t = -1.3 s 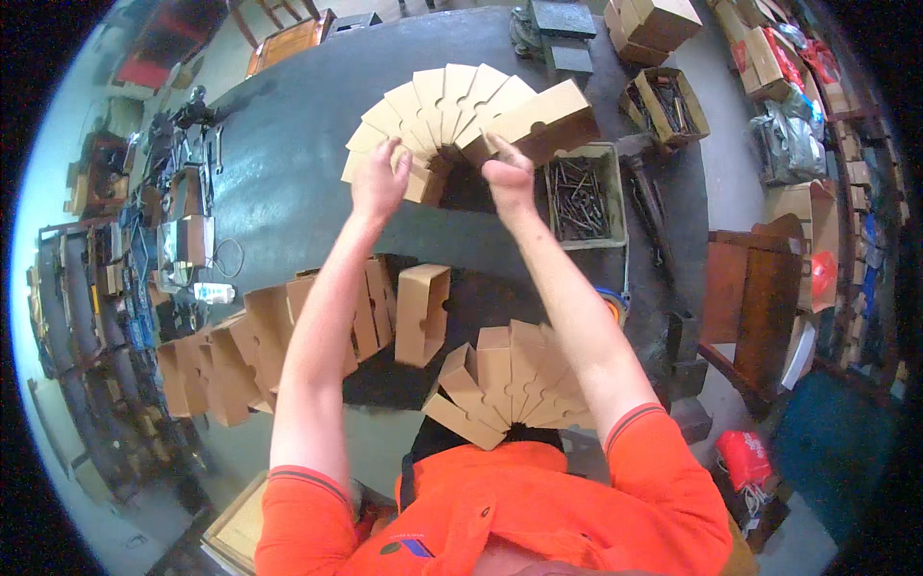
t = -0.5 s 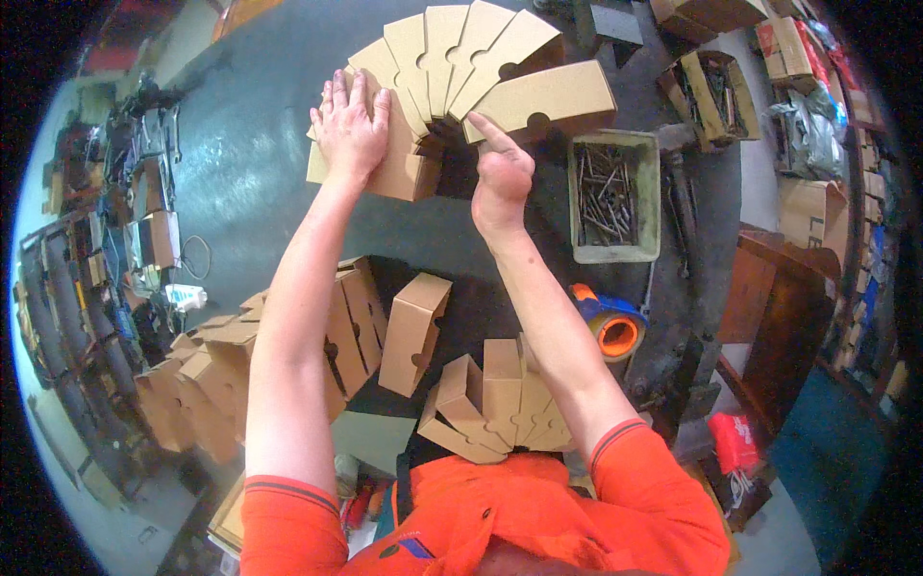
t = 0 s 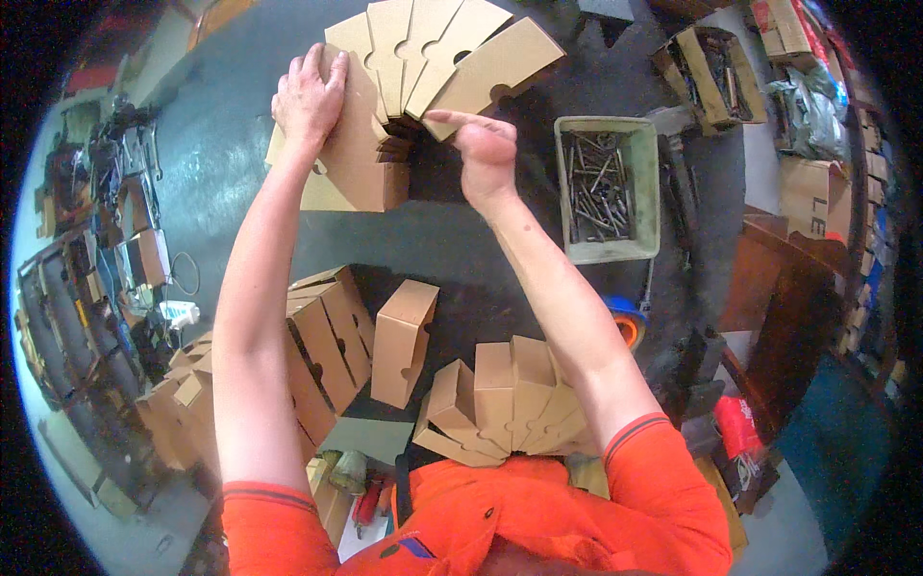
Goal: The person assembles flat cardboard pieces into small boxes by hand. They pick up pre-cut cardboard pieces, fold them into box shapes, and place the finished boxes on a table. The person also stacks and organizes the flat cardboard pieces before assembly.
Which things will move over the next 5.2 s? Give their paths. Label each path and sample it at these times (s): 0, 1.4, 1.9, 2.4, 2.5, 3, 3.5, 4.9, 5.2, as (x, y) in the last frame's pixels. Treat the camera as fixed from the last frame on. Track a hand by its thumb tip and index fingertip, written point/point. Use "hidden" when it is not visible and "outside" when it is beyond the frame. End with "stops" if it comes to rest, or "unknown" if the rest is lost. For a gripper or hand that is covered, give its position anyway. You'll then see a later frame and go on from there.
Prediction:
fan of nested cardboard boxes: (502, 400) (502, 400) (502, 400) (502, 400) (502, 400) (533, 390) (552, 433) (555, 437) (558, 438)
notched brown cardboard box: (495, 75) (483, 90) stops
notched brown cardboard box: (404, 343) (404, 343) (392, 362) (643, 438) (632, 453) (601, 448) (587, 429) (605, 476) (604, 466)
left hand: (345, 58)/(317, 47) (328, 55)/(299, 43) (395, 436)/(393, 423) (443, 405)/(434, 383) (446, 402)/(445, 382) (431, 390)/(433, 374) (507, 397)/(513, 368) (576, 388)/(587, 357) (576, 388)/(588, 356)
right hand: (460, 142)/(431, 118) (484, 284)/(453, 241) (436, 335)/(428, 328) (647, 452)/(660, 421) (615, 477)/(630, 449) (566, 448)/(570, 434) (548, 421)/(550, 410) (547, 441)/(564, 421) (557, 426)/(562, 415)

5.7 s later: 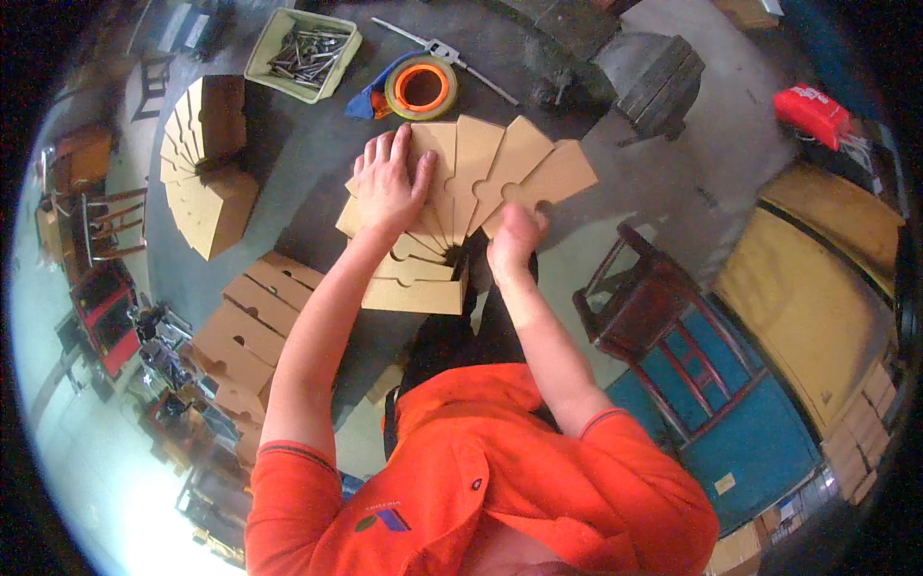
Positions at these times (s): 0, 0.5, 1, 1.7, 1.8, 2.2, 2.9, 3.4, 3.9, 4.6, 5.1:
fan of nested cardboard boxes: (427, 202) (426, 198) (428, 199) (406, 232) (406, 232) (406, 232) (406, 232) (406, 232) (409, 215) (316, 265) (296, 247)
notched brown cardboard box: (541, 186) (534, 184) (526, 185) (523, 194) (523, 194) (523, 194) (523, 194) (523, 194) (525, 182) (314, 143) (222, 205)
left hand: (430, 155)/(404, 127) (427, 155)/(401, 127) (430, 161)/(402, 131) (373, 304)/(367, 292) (375, 333)/(372, 321) (363, 387)/(370, 375) (377, 356)/(383, 345) (386, 294)/(369, 283) (396, 260)/(377, 250) (416, 299)/(413, 283) (446, 211)/(461, 195)
right hand: (506, 207)/(509, 202) (521, 222)/(514, 205) (499, 191)/(496, 194) (549, 226)/(536, 219) (541, 242)/(527, 235) (375, 366)/(351, 371) (506, 281)/(494, 277) (507, 190)/(494, 185) (508, 170)/(489, 172) (372, 184)/(353, 173) (279, 182)/(278, 195)

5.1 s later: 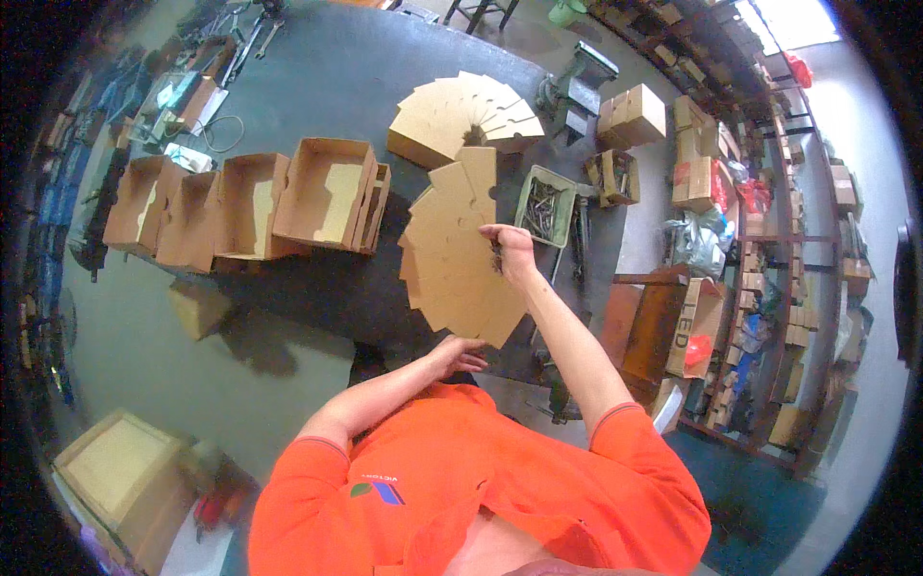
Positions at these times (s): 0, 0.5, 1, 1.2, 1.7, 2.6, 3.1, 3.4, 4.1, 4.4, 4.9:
fan of nested cardboard boxes: (451, 252) (445, 268) (457, 234) (454, 222) (454, 189) (431, 191) (433, 182) (428, 181) (427, 190) stops
notched brown cardboard box: (515, 135) (515, 135) (515, 135) (515, 135) (515, 135) (515, 135) (515, 135) (515, 135) (509, 151) (509, 153) (501, 144)
notched brown cardboard box: (480, 184) (422, 189) (421, 165) (419, 159) (416, 137) (398, 128) stops
left hand: (482, 340)/(483, 341) (509, 327)/(510, 332) (542, 285)/(545, 285) (542, 276)/(545, 275) (544, 232)/(540, 220) (458, 275)/(457, 272) (429, 216)/(428, 224) (420, 225)/(415, 229) (389, 222)/(390, 220) stops
right hand: (499, 237)/(483, 230) (457, 226)/(450, 232) (457, 190)/(454, 196) (453, 181)/(450, 187) (432, 156)/(435, 157) (520, 243)/(528, 223) (514, 225)/(511, 213) (535, 210)/(526, 199) (469, 75)/(456, 70) (477, 75)/(466, 66) (431, 70)/(426, 67)

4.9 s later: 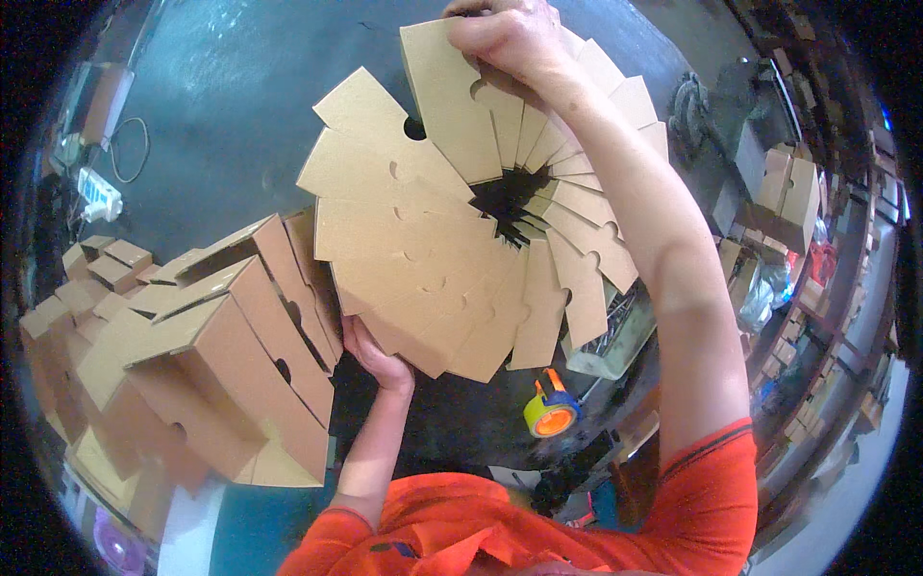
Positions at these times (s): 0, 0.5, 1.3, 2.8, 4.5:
fan of nested cardboard boxes: (534, 122) (538, 120) (563, 119) (568, 171) (560, 202)
fan of nested cardboard boxes: (430, 271) (429, 271) (433, 268) (421, 299) (445, 275)
left hand: (357, 321)/(360, 297) (354, 312)/(365, 291) (322, 281)/(326, 247) (301, 264)/(314, 241) (377, 167)/(376, 136)
right hand: (473, 21)/(463, 9) (495, 4)/(488, 0) (667, 110)/(627, 78) (634, 133)/(596, 103) unknown

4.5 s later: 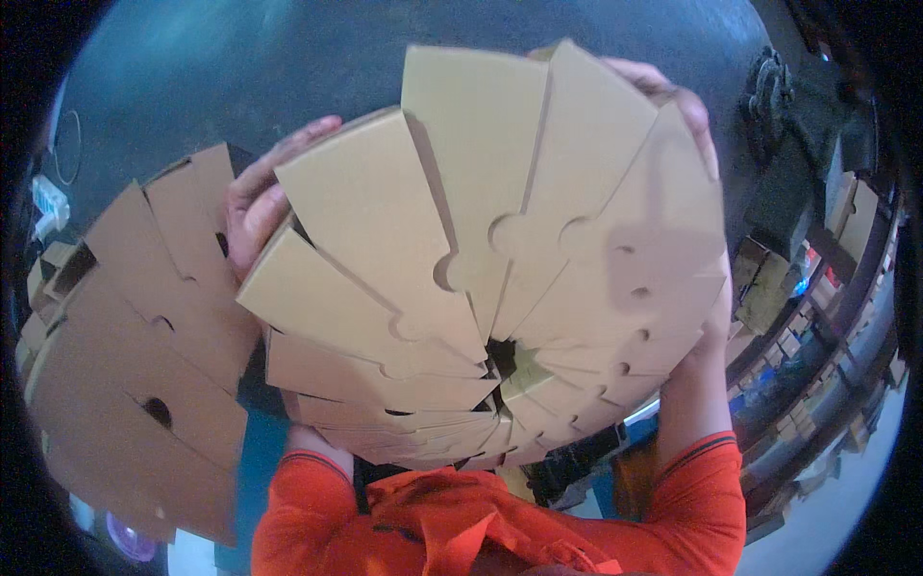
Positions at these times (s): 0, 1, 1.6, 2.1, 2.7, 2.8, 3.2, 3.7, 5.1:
fan of nested cardboard boxes: (591, 230) (588, 298) (566, 293) (577, 279) (549, 255) (528, 256) (369, 286) (263, 274) (113, 189)
fan of nested cardboard boxes: (397, 367) (439, 381) (413, 348) (430, 325) (421, 343) (412, 350) (344, 378) (302, 380) (145, 289)
left hand: (287, 185)/(287, 129) (418, 191)/(438, 176) (424, 176)/(443, 163) (414, 158)/(438, 140) (336, 164)/(363, 144) (306, 177)/(330, 160) (209, 255)/(229, 231) (162, 292)/(179, 265) (100, 275)/(108, 257)

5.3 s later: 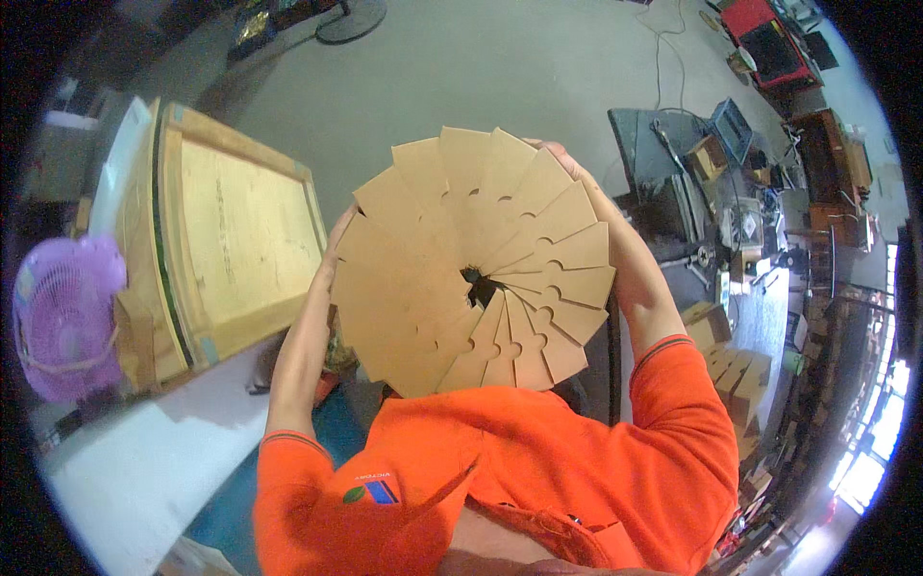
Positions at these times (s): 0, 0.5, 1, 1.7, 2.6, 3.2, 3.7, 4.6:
fan of nested cardboard boxes: (531, 216) (549, 124) (598, 14) outside outside outside outside outside
fan of nested cardboard boxes: (421, 314) (426, 200) (465, 19) outside outside outside outside outside
left hand: (344, 217)/(370, 215) (382, 88)/(405, 98) outside outside outside outside outside outside
right hand: (526, 149)/(499, 146) (546, 70)/(522, 69) outside outside unknown

